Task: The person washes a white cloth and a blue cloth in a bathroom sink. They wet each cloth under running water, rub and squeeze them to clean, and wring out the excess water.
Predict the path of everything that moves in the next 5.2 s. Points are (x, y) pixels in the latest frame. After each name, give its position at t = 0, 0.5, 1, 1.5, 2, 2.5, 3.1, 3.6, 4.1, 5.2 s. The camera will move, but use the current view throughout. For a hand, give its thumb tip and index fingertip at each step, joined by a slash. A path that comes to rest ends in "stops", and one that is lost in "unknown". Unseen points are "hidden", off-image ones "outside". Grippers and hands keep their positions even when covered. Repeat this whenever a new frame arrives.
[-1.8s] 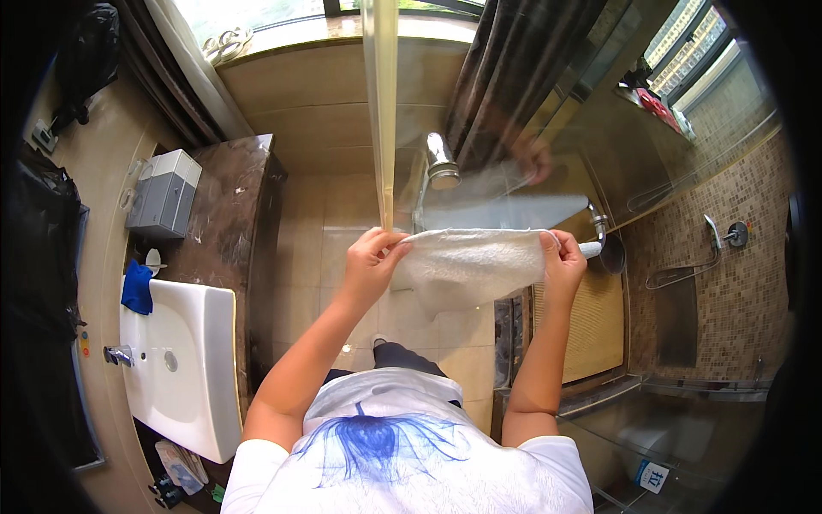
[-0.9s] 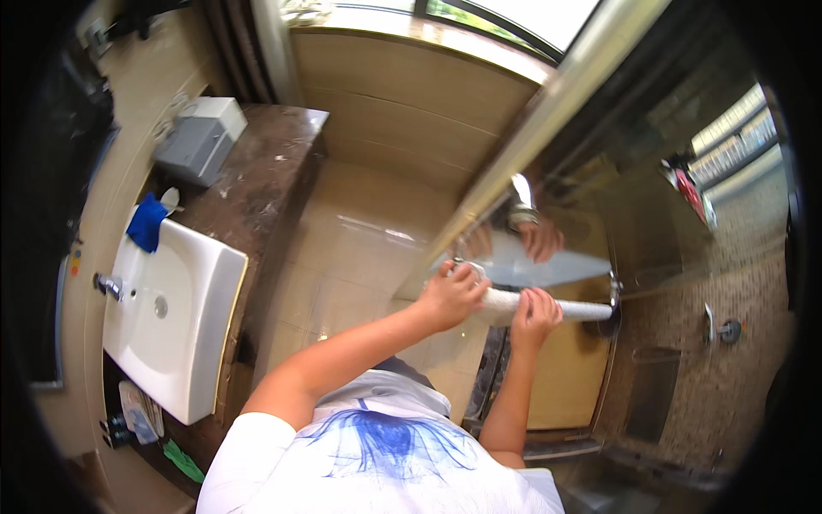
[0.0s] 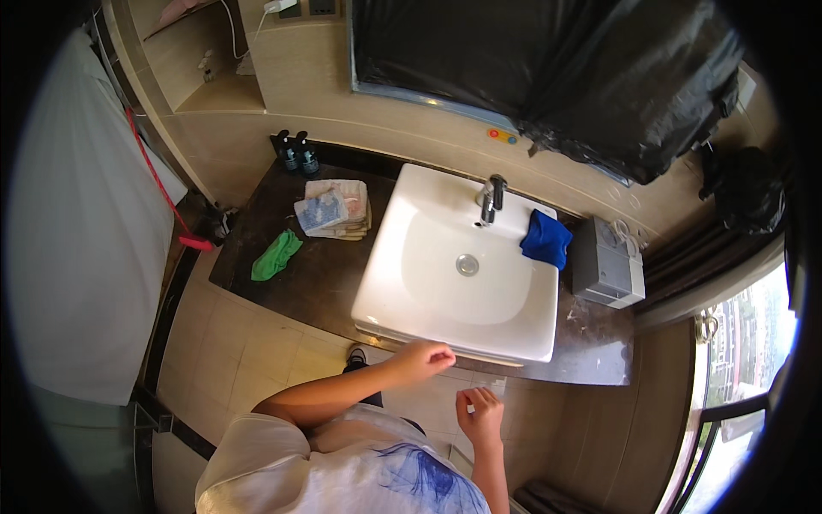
blue-grey patterned cloth: (321, 211) (322, 209) (355, 229) (448, 272) (462, 266) (465, 263) (458, 256) (450, 274) (464, 252) (451, 267)
left hand: (450, 364)/(449, 360) (326, 228)/(323, 216) (346, 234)/(353, 237) (418, 266)/(416, 248) (454, 289)/(460, 265) (459, 265)/(457, 261) (451, 251)/(466, 262) (454, 262)/(441, 264) (448, 246)/(463, 252) (445, 247)/(459, 261)
right hand: (463, 395)/(465, 400) (349, 271)/(352, 271) (364, 241)/(368, 235) (482, 285)/(491, 270) (467, 282)/(481, 260) (465, 266)/(471, 264) (461, 244)/(462, 257) (461, 266)/(474, 262) (450, 240)/(447, 250) (453, 247)/(449, 261)

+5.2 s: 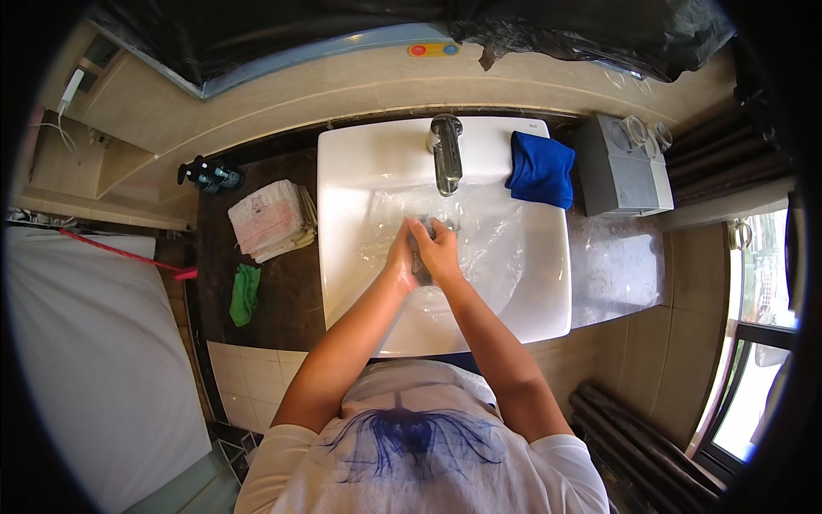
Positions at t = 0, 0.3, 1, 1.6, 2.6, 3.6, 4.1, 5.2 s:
blue-grey patterned cloth: (423, 247) (431, 234) (431, 250) (433, 232) (427, 251) (436, 250) (434, 246) (433, 236)
left hand: (409, 219)/(434, 226) (405, 224)/(431, 221) (412, 225)/(422, 230) (412, 226)/(437, 230) (428, 234)/(426, 237) (379, 249)/(394, 245) (383, 250)/(362, 229) (421, 228)/(440, 227)
right hand: (417, 223)/(419, 237) (405, 231)/(416, 239) (434, 227)/(455, 221) (414, 224)/(426, 237) (435, 252)/(441, 246) (497, 240)/(492, 239) (497, 246)/(508, 232) (413, 232)/(419, 247)

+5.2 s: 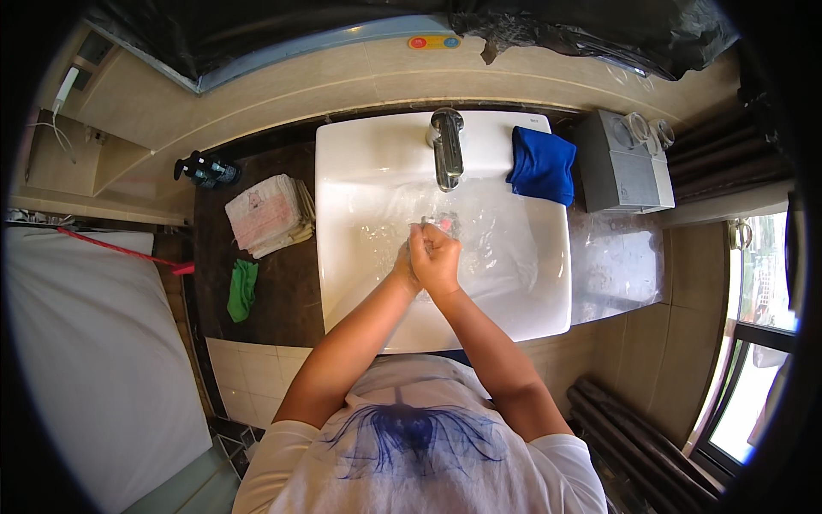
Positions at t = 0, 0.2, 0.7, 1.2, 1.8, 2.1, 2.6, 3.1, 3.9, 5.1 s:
blue-grey patterned cloth: (434, 231) (439, 253) (435, 247) (437, 232) (426, 237) (428, 242) (428, 246) (433, 234) (431, 249) (429, 239)
left hand: (422, 223)/(441, 221) (435, 229)/(450, 240) (425, 230)/(406, 223) (422, 227)/(435, 232) (420, 226)/(397, 226) (412, 211)/(433, 223) (425, 227)/(436, 233) (418, 226)/(402, 227) (430, 233)/(439, 238) (422, 236)/(429, 213)
right hand: (414, 227)/(419, 242) (447, 208)/(451, 220) (439, 241)/(456, 217) (412, 229)/(424, 243) (441, 235)/(459, 212) (420, 227)/(422, 232) (437, 205)/(445, 219) (442, 237)/(450, 211) (441, 209)/(449, 225) (442, 235)/(433, 229)

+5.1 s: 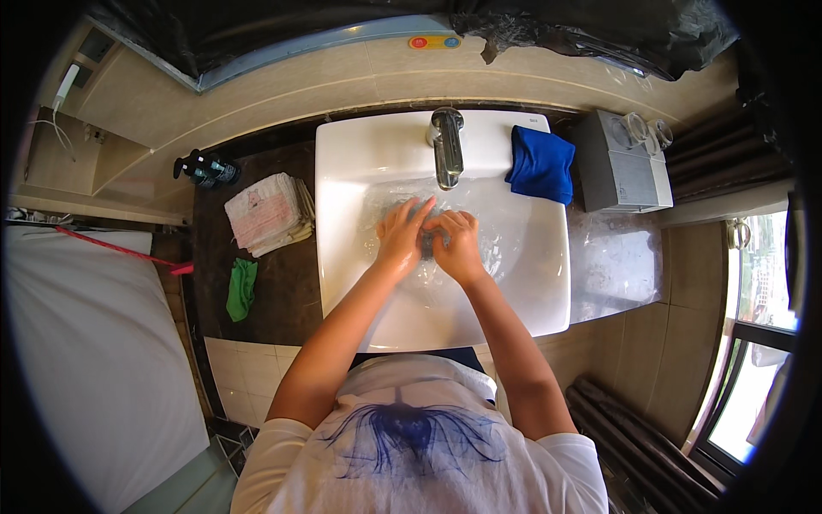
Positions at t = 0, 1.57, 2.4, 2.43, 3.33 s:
blue-grey patterned cloth: (428, 238) (430, 240) (460, 234) (457, 237) (441, 254)
left hand: (421, 235)/(428, 212) (409, 242)/(411, 232) (440, 264)/(435, 223) (439, 264)/(434, 222) (449, 246)/(446, 240)
right hand: (442, 234)/(432, 228) (446, 240)/(452, 220) (498, 219)/(494, 219) (494, 223)/(488, 223) (459, 228)/(443, 229)

